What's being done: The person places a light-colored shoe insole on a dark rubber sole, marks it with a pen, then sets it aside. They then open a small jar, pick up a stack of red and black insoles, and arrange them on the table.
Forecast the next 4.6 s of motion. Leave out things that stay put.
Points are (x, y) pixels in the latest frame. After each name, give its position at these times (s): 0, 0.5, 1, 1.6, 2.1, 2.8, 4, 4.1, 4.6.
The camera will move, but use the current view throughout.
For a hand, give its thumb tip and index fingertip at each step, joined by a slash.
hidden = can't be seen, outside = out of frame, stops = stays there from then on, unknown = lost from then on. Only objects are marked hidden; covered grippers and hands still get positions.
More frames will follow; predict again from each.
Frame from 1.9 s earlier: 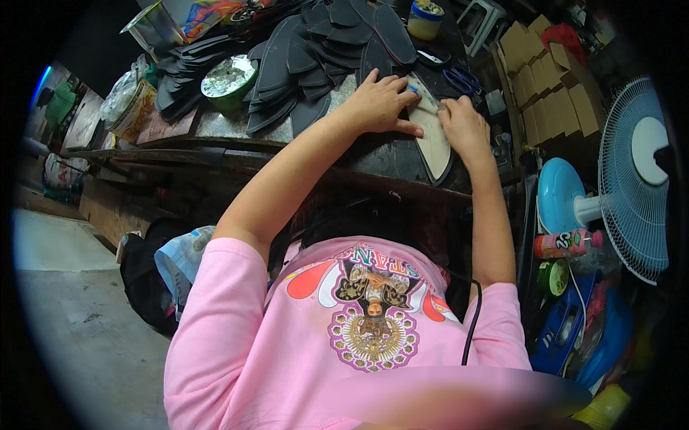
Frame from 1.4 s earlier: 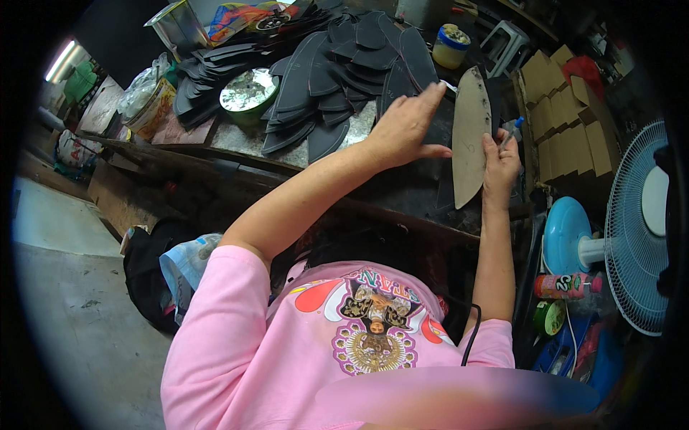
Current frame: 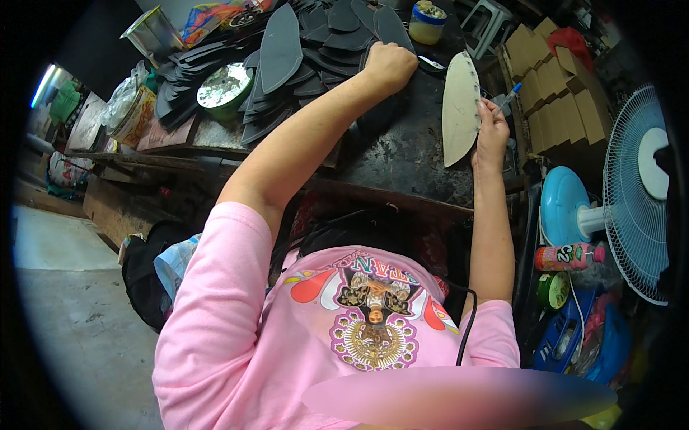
light beige insole template: (460, 109) (489, 109) (462, 113) (431, 127) stops
blue ballpoint pen: (507, 99) (534, 123) (511, 101) (435, 105) (435, 112) (457, 103) (446, 114) (446, 110) (451, 116)
dark gray sole piece: (393, 30) (434, 110) (431, 126) (431, 175) stops
left hand: (405, 70)/(401, 65) (427, 170)/(425, 156) (410, 142)/(419, 102) (416, 132)/(419, 98) stops
right hand: (481, 101)/(476, 99) (509, 112)/(506, 108) (480, 105)/(480, 93) (441, 116)/(440, 106) (443, 122)/(450, 118) (452, 111)/(456, 112) (443, 137)/(445, 129) stops

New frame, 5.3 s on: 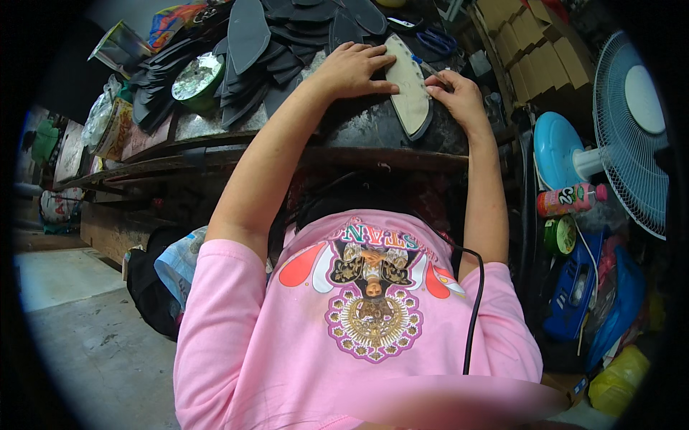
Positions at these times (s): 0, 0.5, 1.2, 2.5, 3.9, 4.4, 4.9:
blue ballpoint pen: (431, 70) (430, 67) (481, 71) (443, 58) (419, 26) (432, 25) (408, 28)
right hand: (428, 87)/(428, 81) (425, 89)/(427, 80) (463, 64)/(455, 61) (428, 62)/(424, 64) (408, 32)/(408, 37) (414, 20)/(410, 27) (400, 22)/(399, 25)

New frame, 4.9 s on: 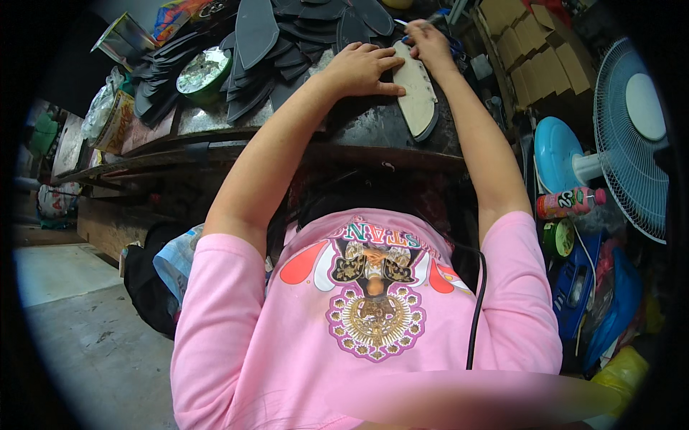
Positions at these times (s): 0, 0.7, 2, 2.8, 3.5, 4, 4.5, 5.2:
light beige insole template: (416, 89) (416, 91) (432, 66) (443, 62) (459, 59) (462, 66) (410, 94) (411, 97)
blue ballpoint pen: (415, 30) (420, 24) (468, 48) (485, 64) (500, 64) (507, 67) (409, 75) (412, 80)
dark gray sole piece: (427, 132) (427, 132) (411, 108) (266, 29) (252, 26) stops
dark gray sole piece: (375, 15) (375, 15) (375, 15) (375, 15) (392, 41) (409, 97) (432, 142) (432, 144)
left hand: (401, 94)/(401, 59) (402, 95)/(401, 58) (407, 81)/(393, 22) outside (412, 92)/(408, 86) (382, 90)/(388, 57) (384, 88)/(382, 52) (393, 88)/(389, 56)
right hand: (407, 24)/(405, 26) (402, 25)/(401, 27) (438, 60)/(439, 57) (461, 60)/(455, 53) (474, 58)/(472, 50) (482, 61)/(484, 50) (416, 82)/(416, 68) (418, 84)/(415, 73)

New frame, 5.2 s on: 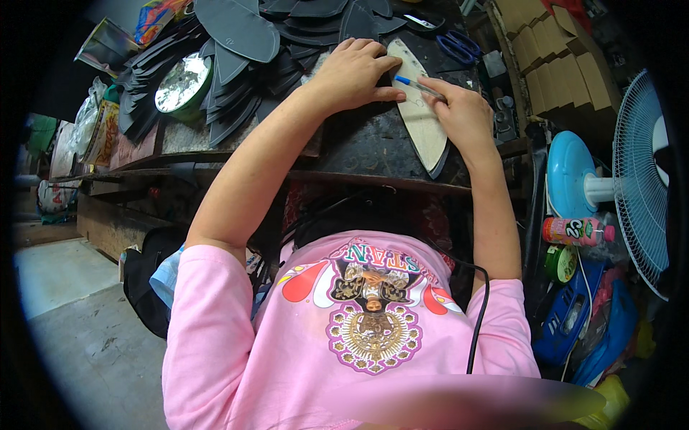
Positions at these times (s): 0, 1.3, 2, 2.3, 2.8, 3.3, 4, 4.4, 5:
blue ballpoint pen: (422, 88) (467, 93) (452, 103) (450, 102) (504, 99) (484, 95) (479, 75) (458, 67) (453, 44)
left hand: (399, 97)/(397, 58) (398, 95)/(392, 57) (399, 96)/(398, 55) (400, 96)/(397, 54) (402, 108)/(393, 56) (402, 110)/(392, 55) stops
right hand: (428, 93)/(426, 80) (452, 104)/(455, 101) (443, 120)/(450, 110) (441, 117)/(448, 109) (486, 89)/(474, 90) (451, 99)/(456, 99) (451, 74)/(447, 76) (433, 73)/(435, 74) (425, 48)/(424, 47)

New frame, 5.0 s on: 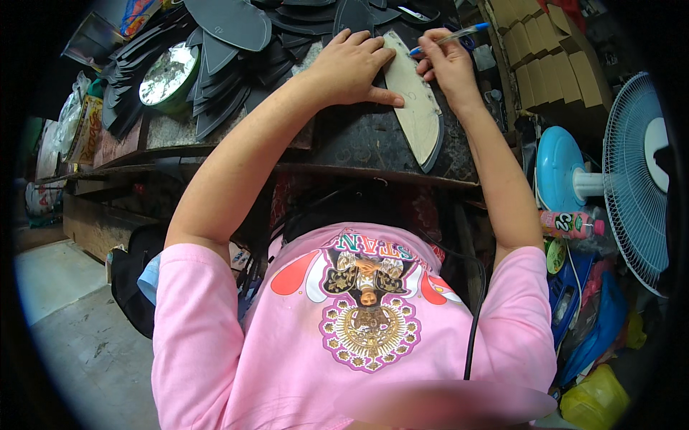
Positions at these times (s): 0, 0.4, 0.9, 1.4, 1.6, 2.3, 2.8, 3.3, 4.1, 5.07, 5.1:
light beige insole template: (412, 98) (414, 100) (416, 104) (415, 96) (415, 96) (426, 68) (432, 83) (428, 80) (425, 83) stops
blue ballpoint pen: (448, 38) (430, 24) (395, 18) (455, 21) (407, 26) (465, 18) (436, 34) (425, 29) (422, 33) stops
dark gray sole piece: (433, 158) (433, 158) (433, 158) (433, 158) (433, 158) (401, 100) (373, 63) (254, 19) (235, 7) stops
right hand: (419, 40)/(418, 39) (403, 29)/(404, 27) (382, 25)/(386, 21) (431, 21)/(428, 21) (421, 38)/(422, 36) (434, 23)/(431, 18) (432, 40)/(434, 29) (428, 41)/(429, 29) (424, 42)/(425, 29) stops

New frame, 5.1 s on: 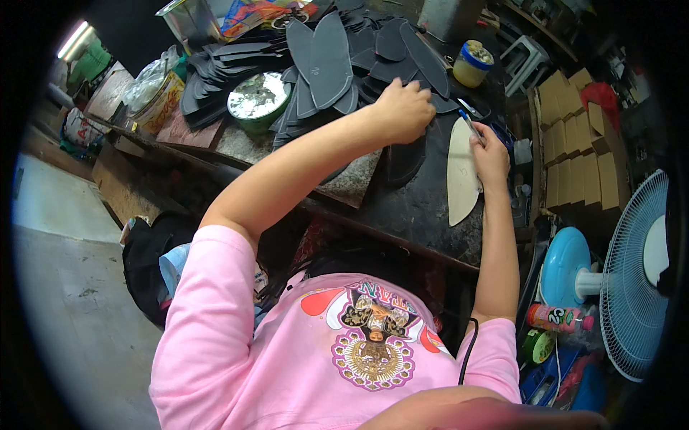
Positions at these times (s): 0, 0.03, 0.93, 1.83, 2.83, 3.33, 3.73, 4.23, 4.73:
light beige insole template: (463, 171) (463, 171) (467, 154) (245, 31) (249, 28) hidden hidden hidden hidden
blue ballpoint pen: (472, 127) (472, 128) (521, 128) (460, 129) (462, 126) (457, 122) (469, 112) (456, 131) (452, 131)
left hand: (415, 133)/(421, 113) (415, 121)/(419, 103) (453, 182)/(446, 123) (231, 26)/(237, 19) (248, 10)/(245, 9) (407, 106)/(427, 81) (424, 133)/(427, 115) (427, 134)/(427, 121) (424, 128)/(427, 120)
right hand: (471, 136)/(473, 124) (472, 137)/(474, 124) (490, 123)/(486, 112) (456, 131)/(459, 113) (457, 129)/(460, 118) (452, 126)/(458, 111) (475, 130)/(477, 116) (459, 125)/(466, 103) (465, 56)/(495, 40)

